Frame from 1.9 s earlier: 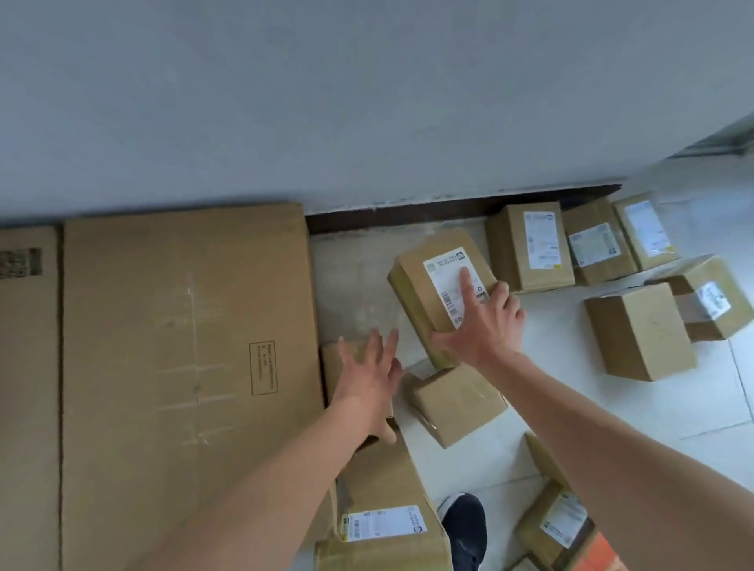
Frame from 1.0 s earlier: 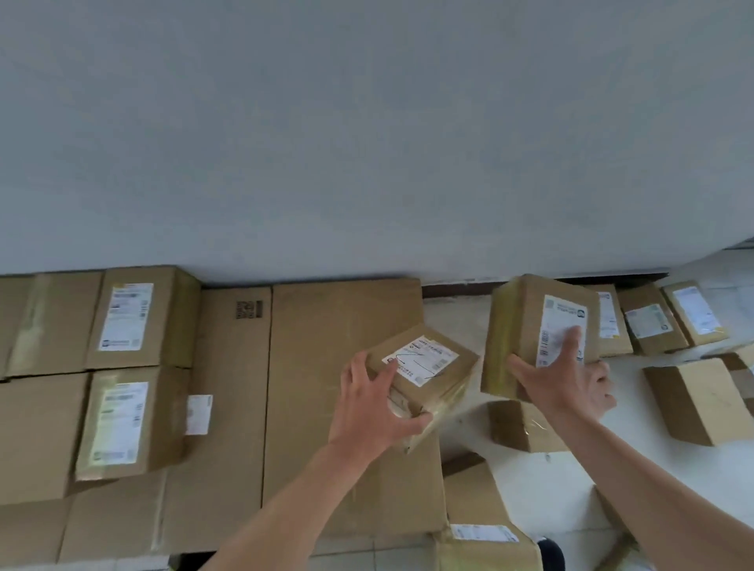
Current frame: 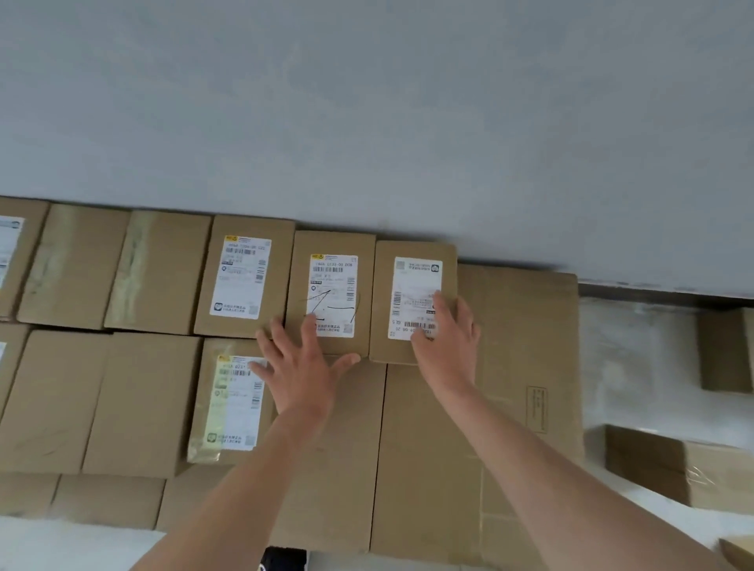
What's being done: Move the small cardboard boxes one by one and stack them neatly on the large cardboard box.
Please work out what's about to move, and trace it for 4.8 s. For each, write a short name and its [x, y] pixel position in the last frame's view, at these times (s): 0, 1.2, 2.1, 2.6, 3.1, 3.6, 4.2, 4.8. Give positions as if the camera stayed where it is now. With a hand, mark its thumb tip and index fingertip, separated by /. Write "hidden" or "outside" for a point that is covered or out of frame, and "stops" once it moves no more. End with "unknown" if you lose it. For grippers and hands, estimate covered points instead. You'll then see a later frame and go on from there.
cardboard box with white label: [730, 350] [730, 350] [727, 350] outside [501, 312] [535, 317] [495, 296] [500, 296]
cardboard box with handwritten 2615: outside outside outside outside [593, 322] [620, 334] [568, 302] [565, 304]
left hand: [358, 351]/[308, 317] outside outside outside [581, 356]/[512, 288] [605, 355]/[540, 298] [531, 300]/[490, 267] [480, 328]/[441, 288]
right hand: [419, 330]/[437, 291] outside outside outside [567, 336]/[653, 304] [586, 348]/[660, 318] [562, 321]/[600, 286] [561, 344]/[610, 291]

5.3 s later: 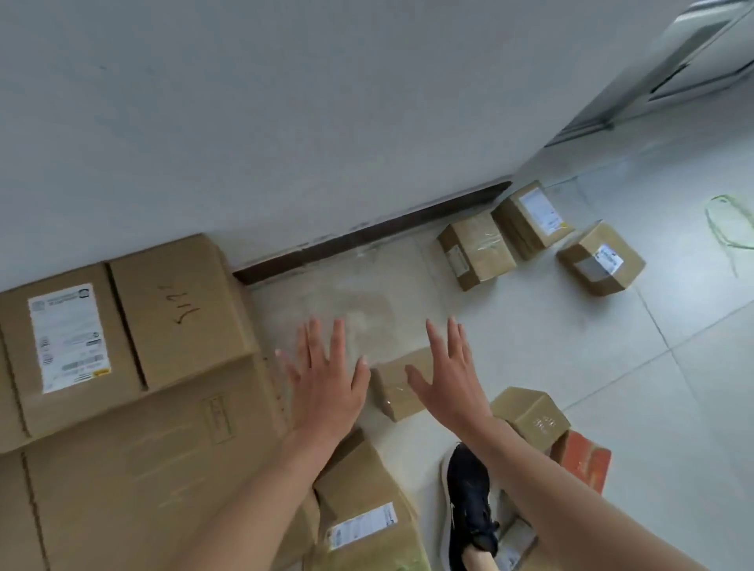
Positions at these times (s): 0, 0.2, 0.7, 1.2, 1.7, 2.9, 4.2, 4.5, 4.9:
small clear-taped cardboard box: [477, 250] [477, 250] [475, 243] [472, 282] [424, 346] outside hidden hidden hidden
taped cardboard box with label and blue mark: [401, 384] [401, 384] [417, 397] [434, 407] [353, 397] outside hidden hidden hidden
small narrow cardboard box with label: [530, 418] [530, 418] [530, 418] [530, 418] [530, 418] [530, 418] [530, 418] [532, 420] [494, 388]
orange and brown cardboard box: [577, 465] [577, 465] [577, 465] [577, 465] [577, 465] [577, 465] [577, 465] [581, 474] [585, 451]
left hand: [363, 358]/[338, 318] [418, 321]/[394, 304] [437, 351]/[396, 371] [452, 378]/[406, 373] [394, 393]/[329, 354] outside [565, 445]/[558, 394] [557, 441]/[548, 388] [521, 417]/[498, 373]
right hand: [407, 364]/[431, 317] [479, 330]/[498, 295] [459, 283]/[481, 245] [462, 315]/[485, 290] [401, 398]/[446, 348] outside [569, 480]/[609, 471] [552, 466]/[607, 459] [561, 455]/[612, 429]

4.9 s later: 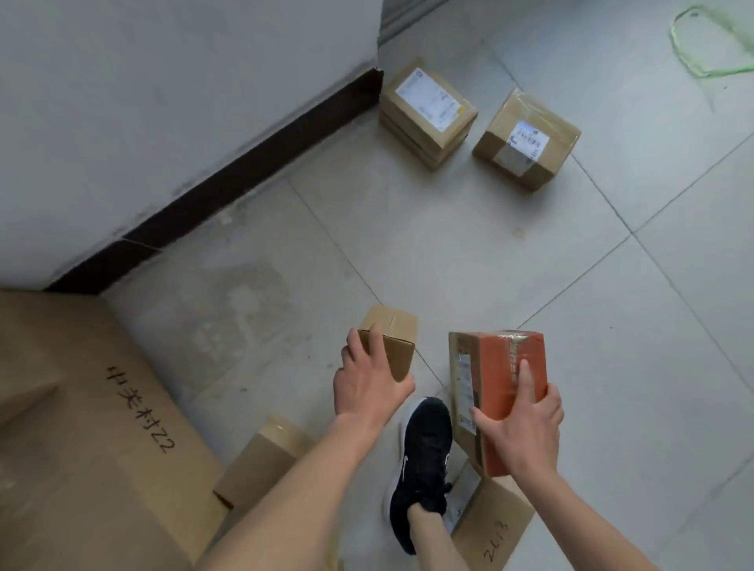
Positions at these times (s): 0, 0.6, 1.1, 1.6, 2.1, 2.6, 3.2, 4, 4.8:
small narrow cardboard box with label: [388, 344] outside outside outside outside outside outside hidden hidden
orange and brown cardboard box: [498, 394] outside [10, 514] [43, 491] [36, 492] [12, 501] outside hidden hidden
cardboard box with small blue-striped label: [527, 140] [527, 140] [527, 140] [527, 140] [527, 140] [527, 140] [527, 140] [527, 140] [516, 152]
left hand: [409, 376]/[373, 330] outside outside outside outside outside outside [577, 63]/[543, 11] [471, 82]/[415, 80]
right hand: [468, 406]/[528, 362] outside outside/[9, 460] [19, 508]/[58, 482] [6, 514]/[37, 489] outside outside [736, 219]/outside [521, 160]/[543, 101]

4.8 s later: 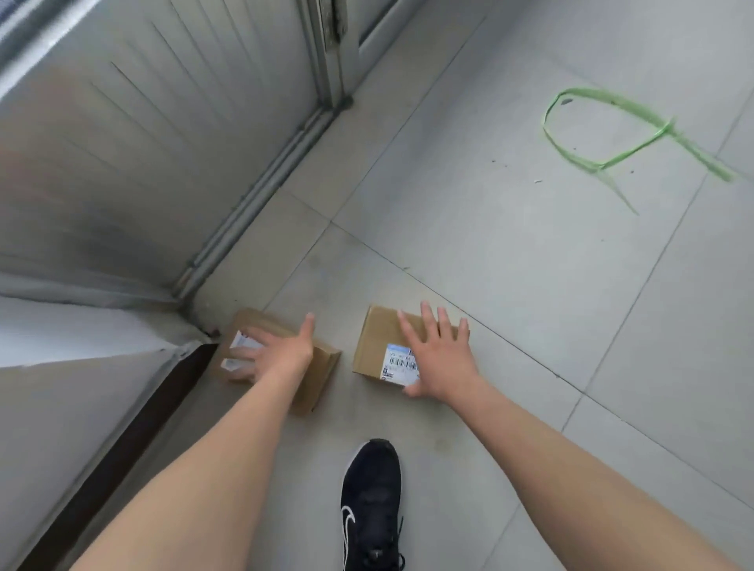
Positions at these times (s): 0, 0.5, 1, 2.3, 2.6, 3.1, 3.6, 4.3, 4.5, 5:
cardboard box with white and yellow label: [277, 359] [275, 386] hidden outside outside outside outside outside stops
cardboard box with small blue-striped label: [403, 347] [411, 377] outside outside outside outside outside outside stops
left hand: [308, 313]/[241, 329] [328, 395]/[255, 361] unknown
right hand: [403, 385]/[404, 306] [395, 448]/[443, 349] unknown

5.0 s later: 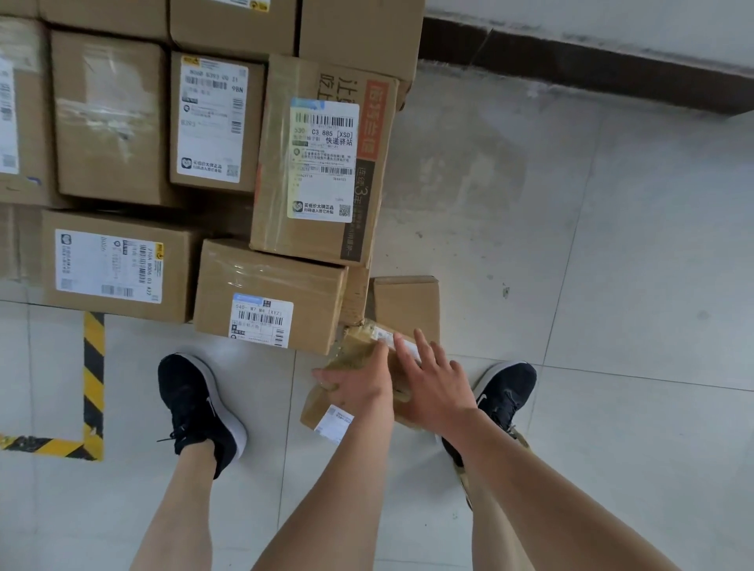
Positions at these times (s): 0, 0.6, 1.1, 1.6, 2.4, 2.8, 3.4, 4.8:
cardboard box wrapped in yellow tape: [375, 371] [285, 420] [276, 435] [3, 460] outside outside stops
plain brown cardboard box: [405, 306] [407, 324] [404, 349] [200, 450] outside outside stops
left hand: [383, 339]/[311, 374] [296, 402]/[219, 392] [296, 426]/[227, 399] [32, 492]/outside outside outside outside [167, 283]/[158, 206]
right hand: [381, 399]/[399, 332] [352, 350]/[395, 301] [369, 371]/[410, 321] outside/[213, 447] outside outside [69, 355]/[42, 255] [240, 351]/[196, 266]

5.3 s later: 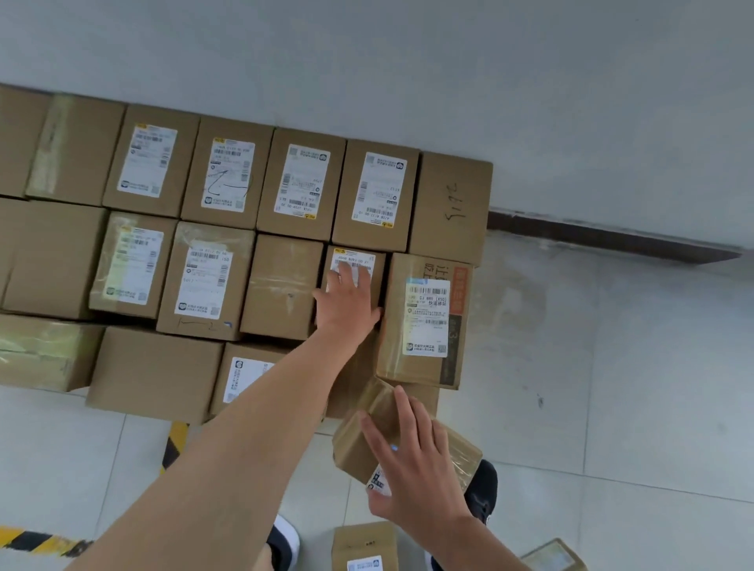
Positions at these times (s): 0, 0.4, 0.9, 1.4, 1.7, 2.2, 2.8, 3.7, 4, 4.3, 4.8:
small narrow cardboard box with label: [351, 283] [350, 284] [344, 286] [200, 262] [193, 281] [246, 281] [376, 400] [377, 406] [379, 405] [408, 413] [405, 416]
cardboard box with small blue-striped label: [404, 445] [417, 447] [391, 456] [345, 358] [355, 291] [351, 297] stops
left hand: [378, 308]/[359, 264] [387, 314]/[362, 268] [377, 321]/[340, 262] [238, 305]/[194, 235] [226, 319]/[182, 248] [277, 315]/[234, 242] [372, 468]/[384, 387] [353, 427]/[379, 390] [356, 440]/[375, 392] [387, 450]/[405, 403] [328, 418]/[290, 358]
right hand: [376, 512]/[370, 423] [382, 508]/[381, 419] [346, 522]/[355, 425] [285, 346]/[346, 267] [313, 272]/[373, 230] [313, 277]/[375, 247] [450, 336]/[490, 302] [440, 343]/[450, 337] [442, 349]/[448, 330] [440, 347]/[452, 324] [418, 418]/[433, 402]

